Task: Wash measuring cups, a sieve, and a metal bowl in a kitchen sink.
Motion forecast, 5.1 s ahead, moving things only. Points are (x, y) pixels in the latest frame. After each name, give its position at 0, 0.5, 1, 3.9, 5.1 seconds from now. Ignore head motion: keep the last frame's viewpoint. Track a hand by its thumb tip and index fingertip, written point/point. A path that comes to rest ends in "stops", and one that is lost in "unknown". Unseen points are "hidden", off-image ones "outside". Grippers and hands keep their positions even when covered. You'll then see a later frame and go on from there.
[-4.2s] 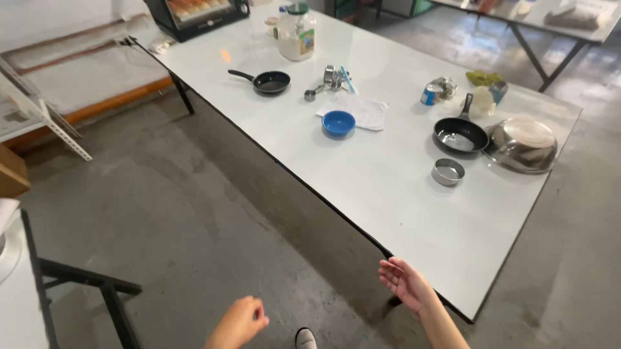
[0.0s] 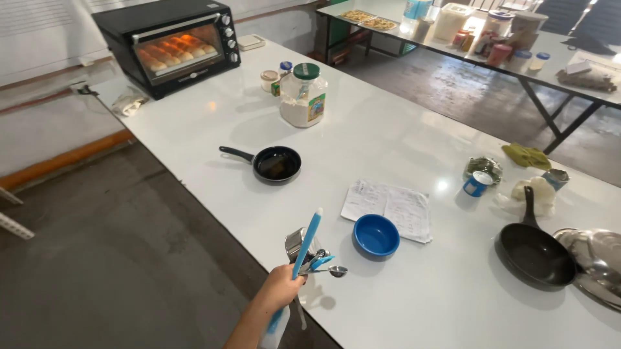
steel measuring cup set: (301, 248) (279, 254) (244, 281) hidden hidden
blue silicone spatula: (299, 260) (279, 264) (238, 286) hidden hidden
small round metal sieve: hidden outside (461, 303) hidden hidden
left hand: (304, 276)/(299, 281) (286, 285)/(283, 290) (256, 313)/(256, 317) unknown

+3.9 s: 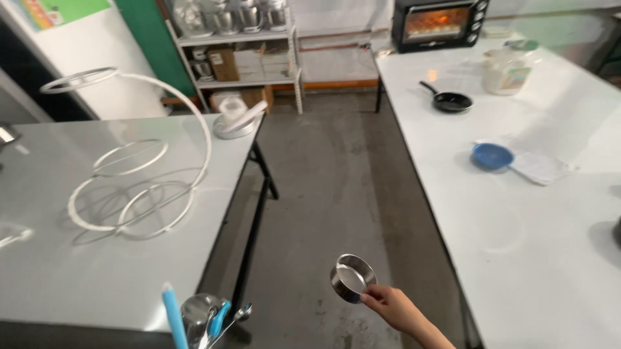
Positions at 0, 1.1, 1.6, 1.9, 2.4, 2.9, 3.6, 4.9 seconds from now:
small round metal sieve: (353, 278) outside outside outside outside outside outside outside
right hand: (362, 302)/(362, 303) outside outside outside outside outside outside outside

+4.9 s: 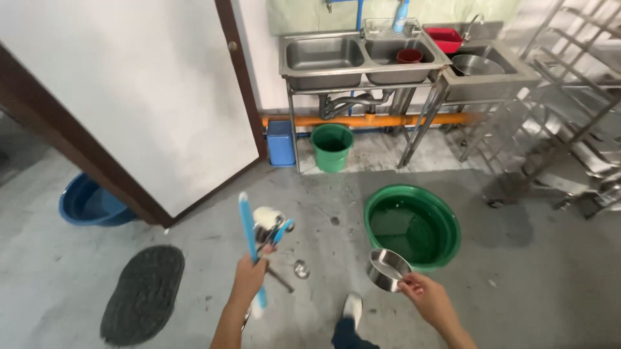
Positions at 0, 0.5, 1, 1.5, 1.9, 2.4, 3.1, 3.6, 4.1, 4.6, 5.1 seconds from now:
steel measuring cup set: (267, 225) (278, 105) (311, 39) (315, 74) (320, 70) (324, 69) (324, 69) (324, 69) (314, 68) (321, 29) (328, 26)
blue silicone spatula: (252, 247) (268, 105) (313, 27) (323, 71) (312, 83) stops
small round metal sieve: (389, 269) (340, 126) (343, 39) (340, 62) (341, 48) (335, 56) stops
yellow and green sponge: hidden hidden (405, 88) (405, 88) (405, 88) (405, 88) (388, 56) (377, 34) (382, 54) (381, 22) (359, 17)
left hand: (267, 252)/(273, 253) (280, 122)/(277, 131) (306, 54)/(305, 55) (310, 83)/(309, 84) (319, 79)/(315, 78) (319, 62)/(318, 64) (317, 79)/(314, 81) (302, 96)/(300, 96) (308, 95)/(304, 92) (318, 56)/(316, 58) (327, 47)/(322, 49)
right hand: (400, 287)/(403, 283) (355, 156)/(358, 153) (355, 71)/(357, 71) (342, 82)/(344, 85) (347, 73)/(349, 68) (399, 52)/(397, 52) (405, 114)/(408, 116) (376, 34)/(379, 35) (381, 50)/(384, 49) (384, 13)/(380, 12) (331, 9)/(338, 8)

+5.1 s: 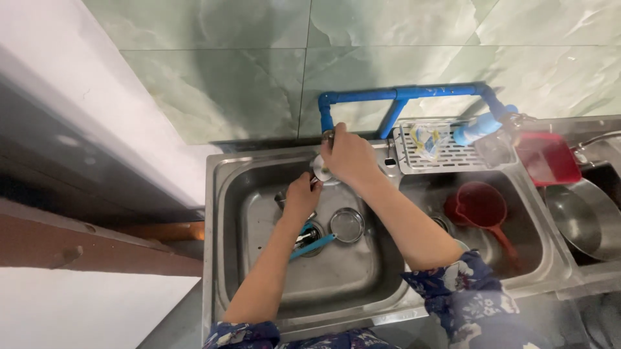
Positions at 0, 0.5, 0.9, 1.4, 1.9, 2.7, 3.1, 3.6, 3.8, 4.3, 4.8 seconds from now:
steel measuring cup set: (323, 171) (319, 174) (330, 176) (317, 238) (315, 242) (315, 180) (327, 180) (287, 193) (292, 196) (297, 190) (308, 186)
yellow and green sponge: (387, 145) (339, 162) (330, 165) (320, 181) (330, 151) hidden hidden hidden hidden (309, 210) hidden
metal tap handle: (328, 138) (318, 142) (317, 144) (322, 143) stops
left hand: (320, 183)/(310, 184) (318, 187)/(302, 169) (323, 185)/(316, 185) (323, 195)/(326, 201) (321, 202)/(325, 209) (305, 190)/(310, 198) (314, 192)/(315, 202) (282, 182)/(289, 187) (276, 188)/(282, 189) (301, 206)/(300, 209) (307, 209)/(302, 196)
right hand: (325, 143)/(339, 133) (332, 142)/(319, 133) (326, 145)/(322, 132) (315, 179)/(322, 170) (313, 150)/(329, 152) (327, 167)/(317, 173) (338, 159)/(328, 168) (309, 221)/(316, 217) (312, 233)/(312, 221) (314, 217)/(308, 203) (319, 205)/(318, 202)

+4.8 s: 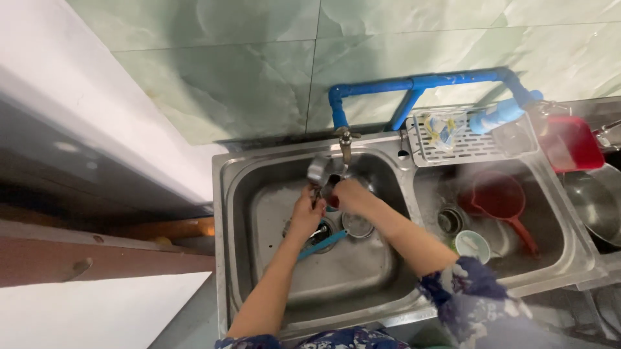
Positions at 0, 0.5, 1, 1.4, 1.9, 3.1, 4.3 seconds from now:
steel measuring cup set: (323, 176) (323, 173) (324, 199) (333, 191) (317, 166) (323, 187) (313, 172)
yellow and green sponge: hidden hidden hidden (339, 220) (366, 183) (352, 168) (337, 168)
left hand: (322, 200)/(316, 187) (327, 198)/(326, 190) (319, 208)/(320, 216) (322, 199)/(326, 197) (308, 177)/(312, 182) (328, 198)/(337, 203) (329, 199)/(331, 202)
right hand: (333, 196)/(332, 193) (329, 189)/(327, 190) (325, 206)/(320, 188) (348, 189)/(334, 186) (372, 170)/(361, 169) (341, 167)/(340, 165) (341, 169)/(344, 169)

